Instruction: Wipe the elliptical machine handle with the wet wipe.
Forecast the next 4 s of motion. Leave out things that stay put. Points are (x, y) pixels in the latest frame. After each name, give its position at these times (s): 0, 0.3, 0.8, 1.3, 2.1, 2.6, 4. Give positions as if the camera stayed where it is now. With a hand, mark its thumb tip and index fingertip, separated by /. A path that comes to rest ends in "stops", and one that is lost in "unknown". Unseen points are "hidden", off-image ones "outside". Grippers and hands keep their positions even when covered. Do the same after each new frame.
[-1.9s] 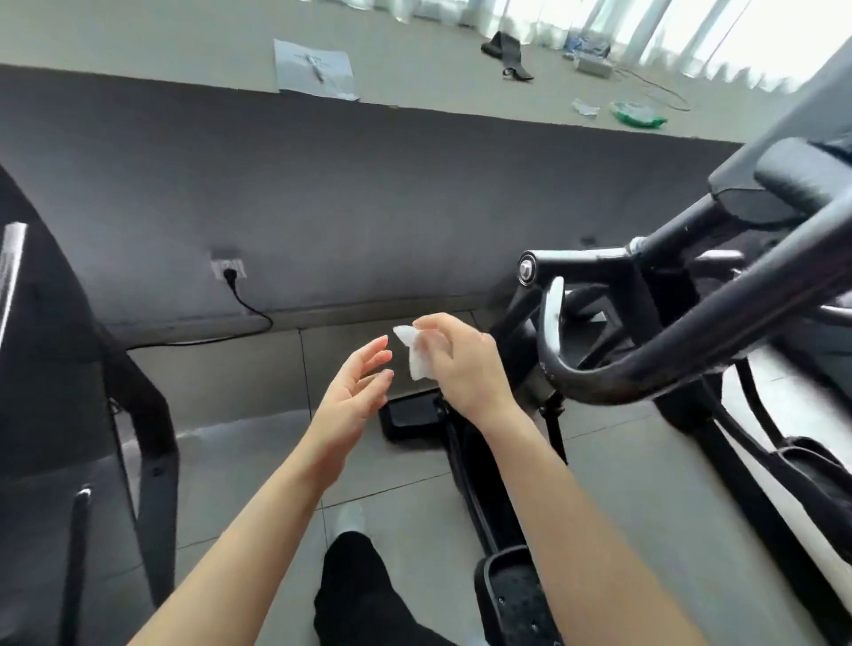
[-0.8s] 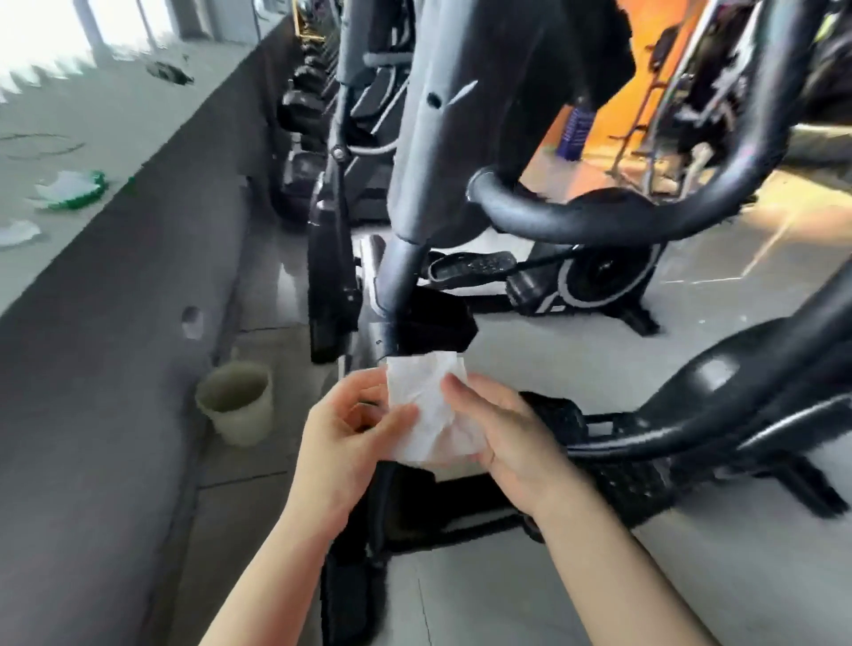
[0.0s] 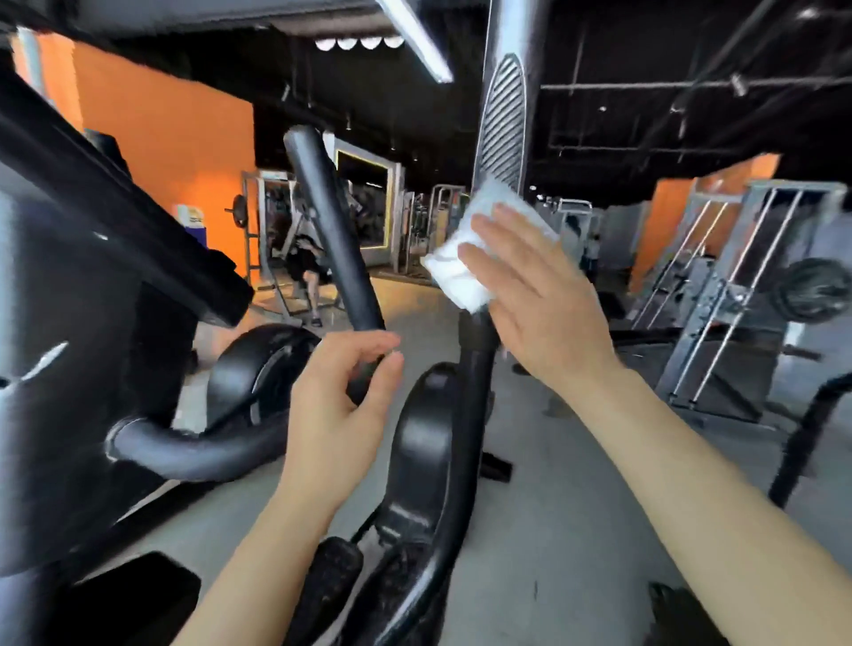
white wet wipe: (477, 246) (465, 323) (463, 191) outside (477, 67) (480, 36) outside
left hand: (393, 357)/(402, 343) (383, 366)/(391, 344) (381, 243)/(359, 170) (370, 116)/(366, 75) (390, 114)/(392, 58) (389, 113)/(392, 77) outside
right hand: (499, 260)/(471, 248) (484, 342)/(466, 335) (477, 223)/(476, 235) outside (492, 62)/(498, 99) (489, 60)/(511, 82) outside

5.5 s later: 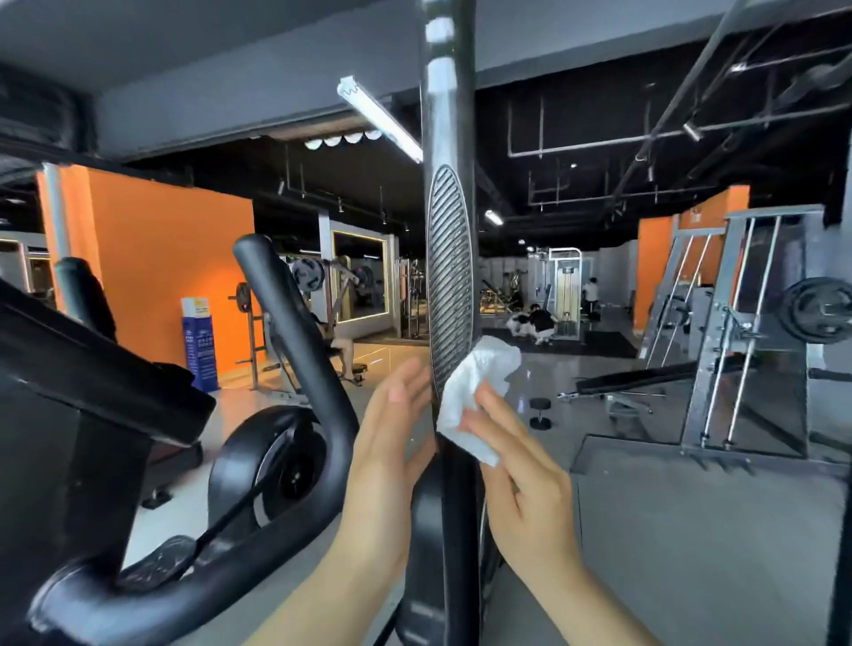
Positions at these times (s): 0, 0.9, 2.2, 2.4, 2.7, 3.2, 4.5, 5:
white wet wipe: (473, 392) (429, 494) outside hidden hidden outside outside outside
left hand: (403, 379)/(429, 352) (350, 574)/(384, 521) outside unknown
right hand: (488, 443)/(461, 400) (445, 536)/(431, 516) outside unknown

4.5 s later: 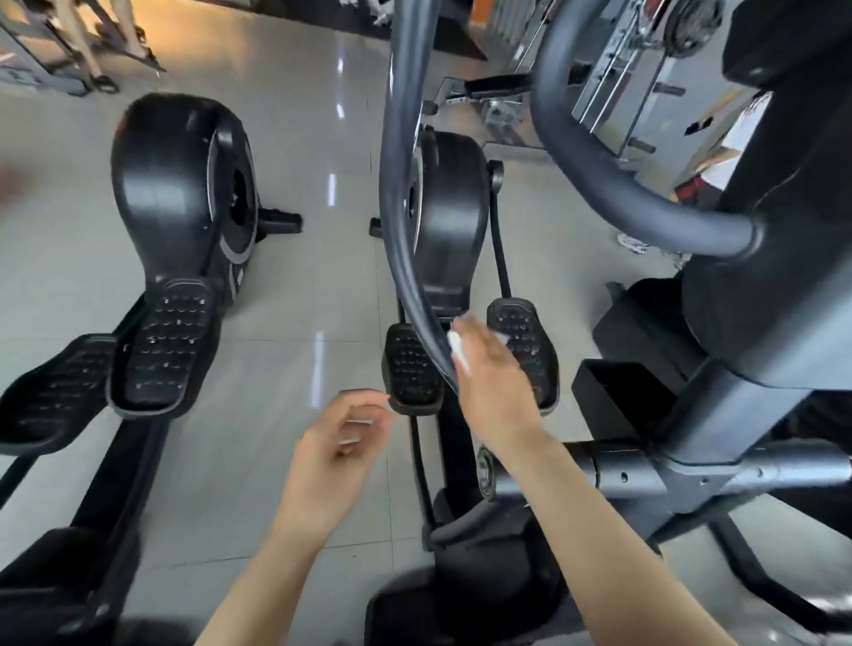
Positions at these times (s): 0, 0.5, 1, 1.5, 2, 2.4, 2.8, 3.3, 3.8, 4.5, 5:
white wet wipe: (458, 346) (475, 410) (418, 317) (414, 300) (442, 355) (460, 380) (408, 285) (474, 394) (497, 419) (411, 294) (409, 55)
left hand: (388, 421)/(391, 405) (402, 392)/(414, 383) (389, 267)/(366, 217) (386, 239)/(375, 200) (399, 268)/(385, 225) (402, 274)/(387, 232) (399, 266)/(382, 223) (405, 262)/(386, 210) (411, 312)/(418, 294) (357, 257)/(371, 233) (301, 161)/(313, 124)
right hand: (468, 367)/(461, 327) (443, 424)/(500, 380) (416, 329)/(442, 314) (411, 320)/(433, 290) (445, 375)/(441, 360) (465, 382)/(465, 376) (409, 294)/(415, 298) (475, 397)/(466, 392) (501, 418)/(514, 414) (406, 323)/(433, 286) (412, 98)/(434, 30)

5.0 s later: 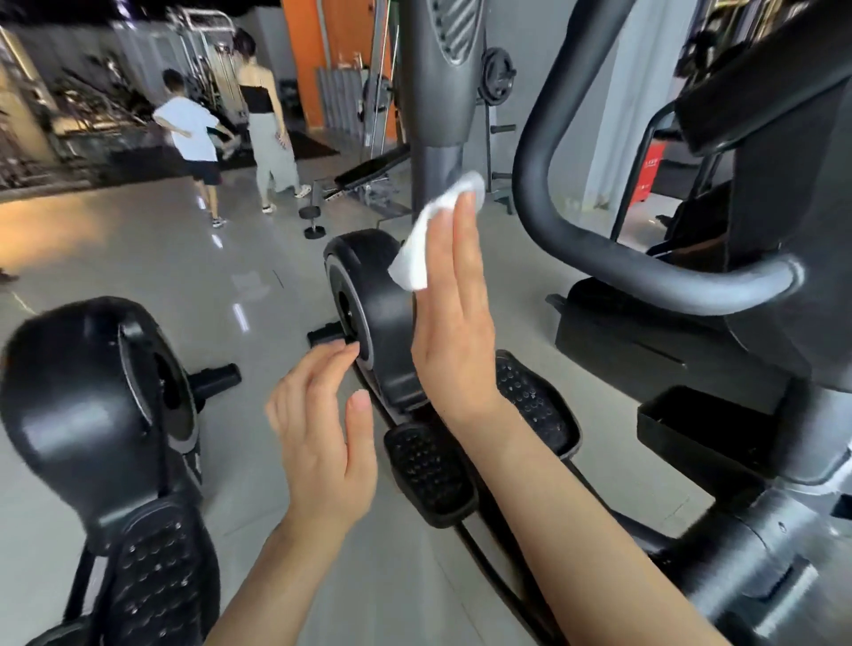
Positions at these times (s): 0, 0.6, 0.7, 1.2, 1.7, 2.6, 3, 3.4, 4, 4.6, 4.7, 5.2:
white wet wipe: (423, 237) (408, 203) (414, 295) (398, 217) (501, 507) outside (375, 29) hidden hidden hidden hidden hidden
left hand: (350, 386)/(347, 342) (354, 397)/(351, 355) (352, 406)/(349, 366) (364, 436)/(361, 395) (401, 464)/(404, 432) (353, 33)/outside outside outside unknown
right hand: (437, 272)/(445, 210) (421, 258)/(394, 209) (417, 344)/(401, 301) (422, 239)/(391, 215) (507, 503)/(506, 517) outside (398, 35)/(404, 33) unknown

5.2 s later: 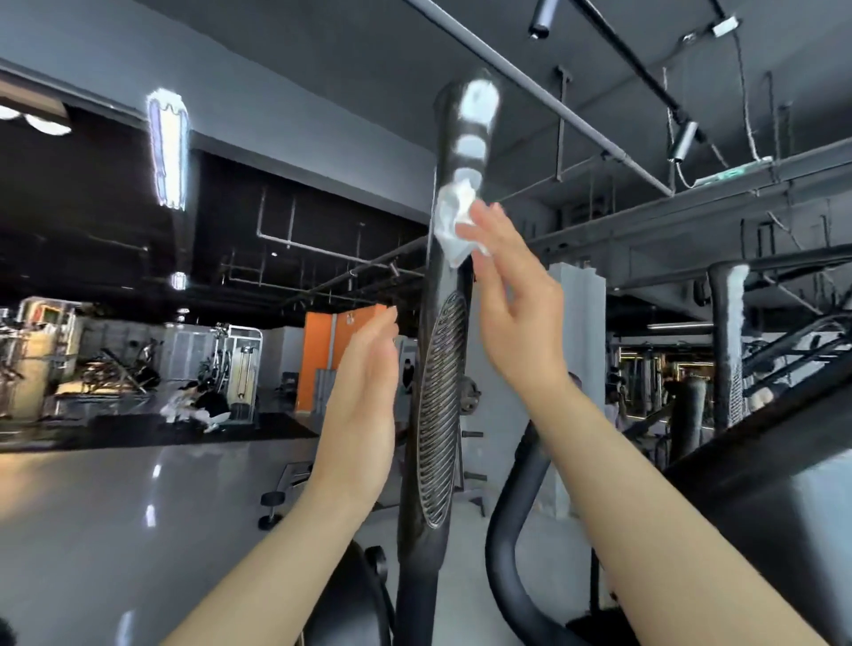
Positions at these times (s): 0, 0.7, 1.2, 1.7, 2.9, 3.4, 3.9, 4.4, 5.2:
white wet wipe: (455, 221) (460, 368) (406, 600) outside outside outside outside outside outside
left hand: (383, 319)/(404, 303) (374, 469)/(388, 427) (357, 483)/(382, 441) (391, 533)/(403, 491) outside outside outside outside outside
right hand: (477, 256)/(451, 236) (473, 419)/(460, 380) (438, 625)/(422, 584) outside outside outside outside outside outside

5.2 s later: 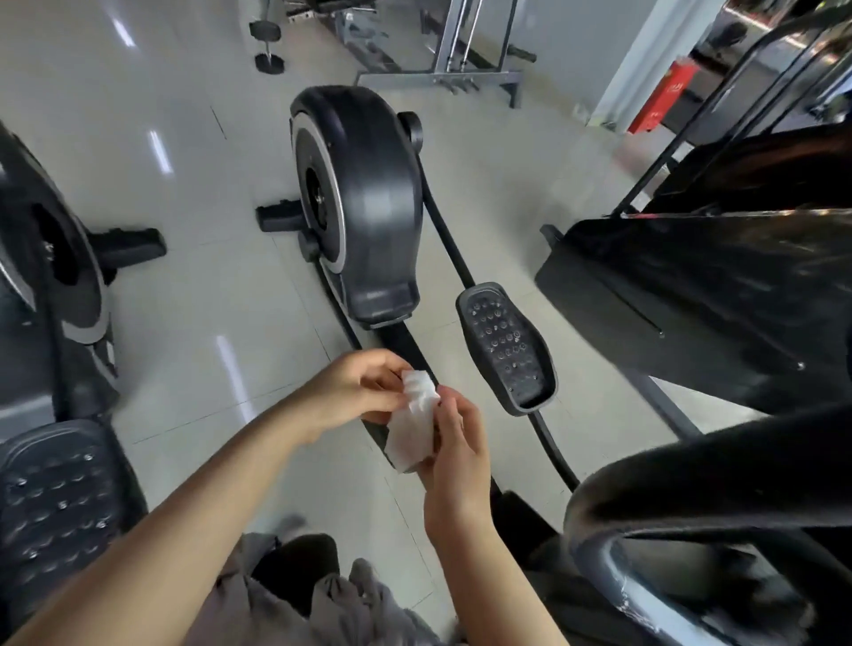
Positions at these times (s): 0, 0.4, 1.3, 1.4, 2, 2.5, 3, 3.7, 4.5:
white wet wipe: (413, 420) (437, 291) outside hidden hidden hidden hidden hidden hidden
left hand: (409, 400)/(419, 378) (434, 279)/(450, 261) outside outside unknown
right hand: (437, 398)/(427, 391) (460, 279)/(438, 272) outside unknown

